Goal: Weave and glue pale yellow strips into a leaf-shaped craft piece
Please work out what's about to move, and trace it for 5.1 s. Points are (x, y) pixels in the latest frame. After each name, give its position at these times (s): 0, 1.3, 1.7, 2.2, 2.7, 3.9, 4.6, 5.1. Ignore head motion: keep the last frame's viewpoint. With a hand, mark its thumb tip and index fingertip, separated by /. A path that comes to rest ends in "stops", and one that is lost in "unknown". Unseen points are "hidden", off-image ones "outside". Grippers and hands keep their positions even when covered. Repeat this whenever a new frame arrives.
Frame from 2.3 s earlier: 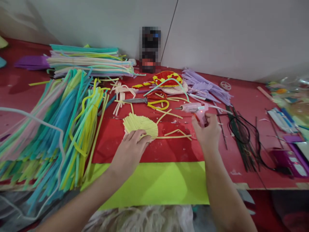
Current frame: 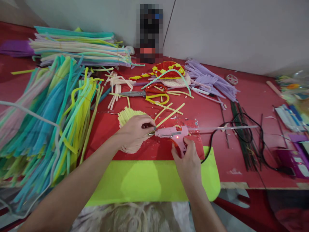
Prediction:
pink hot glue gun: (176, 135) (202, 133) (202, 130) stops
left hand: (154, 128)/(155, 129) (155, 131)/(156, 131) (145, 153)/(148, 137) (145, 152)/(148, 137) stops
right hand: (175, 145)/(181, 139) (195, 142)/(208, 138) (198, 138)/(206, 134) (167, 148)/(167, 134) (155, 147)/(154, 135) (153, 150)/(155, 133) (150, 147)/(154, 131) (150, 147)/(155, 131)

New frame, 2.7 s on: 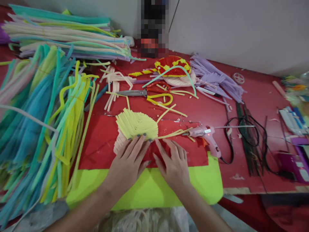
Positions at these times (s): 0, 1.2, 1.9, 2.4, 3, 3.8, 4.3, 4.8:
yellow and pink woven leaf piece: (135, 130) (135, 130) (135, 130) (135, 130) (135, 130) (135, 133) (135, 138) (136, 137)
left hand: (146, 158)/(149, 142) (147, 157)/(149, 141) (146, 157)/(149, 141) (147, 158)/(148, 140) (147, 157)/(148, 140) (118, 156)/(115, 140) (121, 165)/(119, 150) (113, 160)/(111, 144)
right hand: (157, 154)/(156, 140) (155, 157)/(158, 139) (151, 154)/(157, 136) (152, 154)/(157, 136) (153, 153)/(157, 137) (156, 162)/(157, 146) (154, 159)/(155, 143) (170, 156)/(160, 149)

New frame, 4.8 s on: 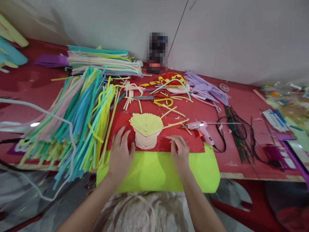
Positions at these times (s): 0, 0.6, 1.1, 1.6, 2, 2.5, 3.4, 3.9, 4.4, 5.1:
pale yellow pipe cleaner: hidden hidden (132, 102) (172, 138) (164, 137) (164, 141) (162, 145) (161, 146) (161, 145) (160, 131)
left hand: (132, 142)/(131, 130) (113, 137)/(113, 130) (117, 139)/(115, 137) (148, 152)/(152, 148) (140, 142)/(146, 138) (143, 147)/(144, 134) (146, 151)/(142, 133) stops
right hand: (174, 141)/(166, 137) (173, 141)/(166, 137) (173, 142)/(168, 137) (162, 149)/(158, 144) (158, 143)/(156, 140) (160, 143)/(159, 143) (159, 146)/(158, 146) (158, 146)/(158, 146) (160, 143)/(159, 142) (163, 134)/(160, 133)

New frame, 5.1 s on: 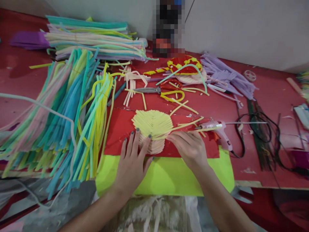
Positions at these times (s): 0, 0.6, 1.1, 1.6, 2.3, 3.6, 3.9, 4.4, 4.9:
right hand: (172, 138)/(169, 137) (168, 134)/(168, 135) (169, 135)/(166, 135) (166, 144)/(162, 136) (160, 153)/(158, 139) (156, 156)/(156, 140) stops

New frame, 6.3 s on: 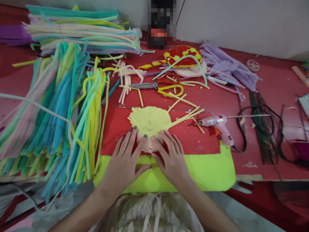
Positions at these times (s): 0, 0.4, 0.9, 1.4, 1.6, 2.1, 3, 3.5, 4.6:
left hand: (149, 163)/(144, 138) (147, 161)/(145, 138) (145, 158)/(145, 137) (144, 154)/(137, 133) (144, 153)/(138, 133) (147, 153)/(145, 134) (146, 153)/(149, 136) stops
right hand: (154, 153)/(153, 139) (153, 153)/(153, 138) (156, 154)/(156, 138) (156, 153)/(156, 137) (156, 153)/(155, 137) (155, 153)/(155, 137) (160, 150)/(165, 130) (161, 146)/(165, 128) (172, 134)/(163, 127)

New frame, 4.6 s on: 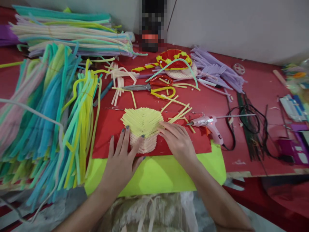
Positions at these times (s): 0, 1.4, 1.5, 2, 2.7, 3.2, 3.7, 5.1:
right hand: (165, 135)/(156, 128) (163, 140)/(159, 127) (162, 145)/(161, 129) (159, 145)/(161, 131) (159, 144)/(161, 128) (159, 144)/(161, 128) (159, 145)/(157, 131) (165, 145)/(162, 131)

